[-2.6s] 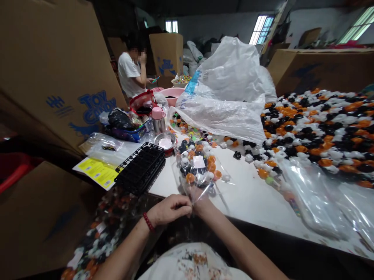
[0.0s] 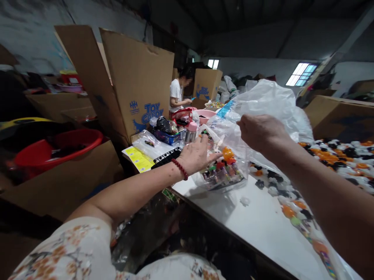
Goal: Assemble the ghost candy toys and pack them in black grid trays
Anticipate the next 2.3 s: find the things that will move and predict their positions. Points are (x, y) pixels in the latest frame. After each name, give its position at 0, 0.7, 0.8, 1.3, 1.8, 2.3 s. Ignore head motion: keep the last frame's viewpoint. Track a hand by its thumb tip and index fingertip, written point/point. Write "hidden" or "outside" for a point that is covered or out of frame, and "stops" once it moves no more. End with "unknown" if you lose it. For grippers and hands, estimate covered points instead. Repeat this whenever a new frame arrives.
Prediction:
clear bag with tray of ghost candy toys: (221, 165) (153, 176) (120, 189) (101, 253) (123, 231) (119, 224)
left hand: (220, 153)/(209, 138) (126, 115)/(129, 121) (96, 127)/(100, 134) (83, 226)/(91, 230) (116, 237)/(119, 241) (113, 216)/(112, 216)
right hand: (238, 122)/(245, 125) (199, 119)/(201, 132) (164, 135)/(173, 136) (113, 219)/(108, 222) (114, 253)/(110, 254) (185, 210)/(179, 209)

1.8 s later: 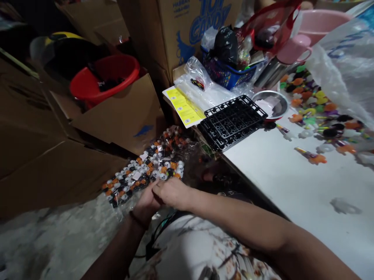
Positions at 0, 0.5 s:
clear bag with tray of ghost candy toys: (167, 176) (162, 165)
left hand: (161, 177)/(164, 182) (156, 157)/(155, 157)
right hand: (160, 193)/(158, 192) (235, 182)/(227, 178)

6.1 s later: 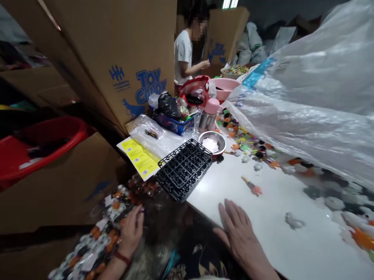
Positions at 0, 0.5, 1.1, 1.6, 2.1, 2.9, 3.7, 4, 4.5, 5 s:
candy stick with orange collar: (253, 187) (257, 185) (261, 183) (264, 176) (289, 202) (358, 274) outside (314, 269) outside outside
candy stick with white collar: hidden hidden (262, 161) (262, 161) (262, 161) (260, 162) (303, 269) (316, 268) outside outside
white ghost head: (294, 222) (294, 222) (294, 222) (294, 222) (294, 222) (294, 222) (294, 222) (294, 222) (298, 219) (311, 268)
left hand: (142, 219)/(142, 211) (231, 203)/(231, 202) (257, 185)/(264, 181) (258, 182)/(260, 182) (251, 164)/(253, 154) (259, 162)/(254, 161) (306, 256)/(296, 259) (317, 245)/(308, 253) (300, 229)/(306, 215) (320, 268)/(313, 263)
right hand: (218, 225)/(218, 207) (248, 190)/(239, 181) (261, 185)/(262, 177) (266, 178)/(261, 174) unknown

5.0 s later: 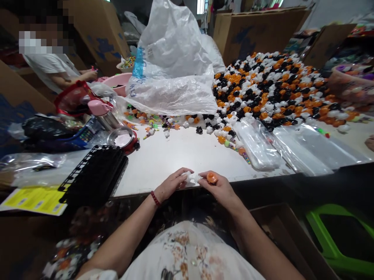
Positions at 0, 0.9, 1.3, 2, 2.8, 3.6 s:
candy stick with orange collar: (212, 179) (212, 162) (218, 164) (195, 163) (195, 169) hidden
candy stick with white collar: (197, 179) (204, 162) (207, 157) (207, 157) (207, 157) hidden
white ghost head: (189, 178) (198, 160) (206, 148) (206, 148) (206, 148) hidden
black ghost head: (199, 130) (199, 130) (194, 129) (188, 158) (193, 167) hidden
left hand: (188, 175)/(193, 175) (193, 147)/(195, 147) (197, 134)/(199, 130) (185, 151)/(187, 157) (191, 160)/(192, 169) (179, 136)/(173, 130)
right hand: (199, 181)/(198, 177) (207, 162)/(206, 161) (213, 162)/(214, 157) (197, 167)/(191, 162) (196, 170)/(193, 175) (214, 149)/(217, 143)

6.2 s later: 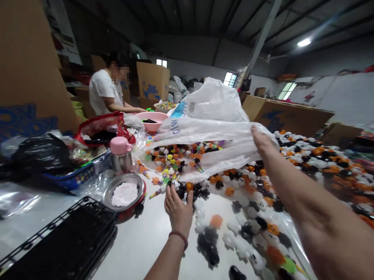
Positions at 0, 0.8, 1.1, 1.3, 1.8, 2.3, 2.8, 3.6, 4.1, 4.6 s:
white woven sack: (207, 140) (224, 155) stops
white ghost head: hidden hidden hidden hidden outside outside (216, 277) outside outside outside
left hand: (189, 192)/(171, 185) (193, 195)/(181, 185) (215, 218)/(216, 215) (226, 234)/(228, 223) (201, 205)/(199, 204) (190, 194)/(190, 195) outside outside outside outside

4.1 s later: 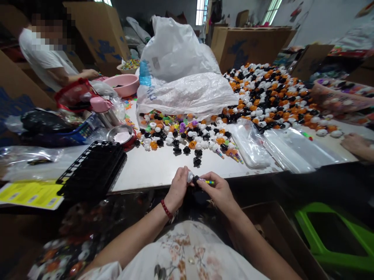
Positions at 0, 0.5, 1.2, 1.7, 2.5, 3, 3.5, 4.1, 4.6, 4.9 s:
black ghost head: (197, 162) (197, 162) (184, 163) (159, 164) (160, 165) (165, 168) (164, 166) hidden hidden hidden
candy stick with orange collar: hidden hidden hidden hidden (169, 150) (171, 164) (168, 165) (206, 137) hidden hidden
candy stick with white collar: hidden hidden hidden hidden hidden hidden hidden hidden (177, 144) (199, 147)
left hand: (188, 166)/(191, 174) (193, 168)/(193, 178) (187, 164)/(186, 159) (162, 160)/(162, 160) (156, 158)/(161, 160) (164, 162)/(165, 167) (161, 158)/(163, 166) (188, 157)/(193, 149) (177, 159)/(179, 159) (182, 161)/(186, 151)
right hand: (199, 181)/(200, 181) (198, 180)/(199, 181) (194, 145)/(191, 143) (173, 134)/(170, 131) (169, 150)/(168, 146) (170, 164)/(169, 163) (164, 167)/(164, 167) (205, 136)/(203, 136) (179, 146)/(178, 144) (197, 145)/(199, 146)

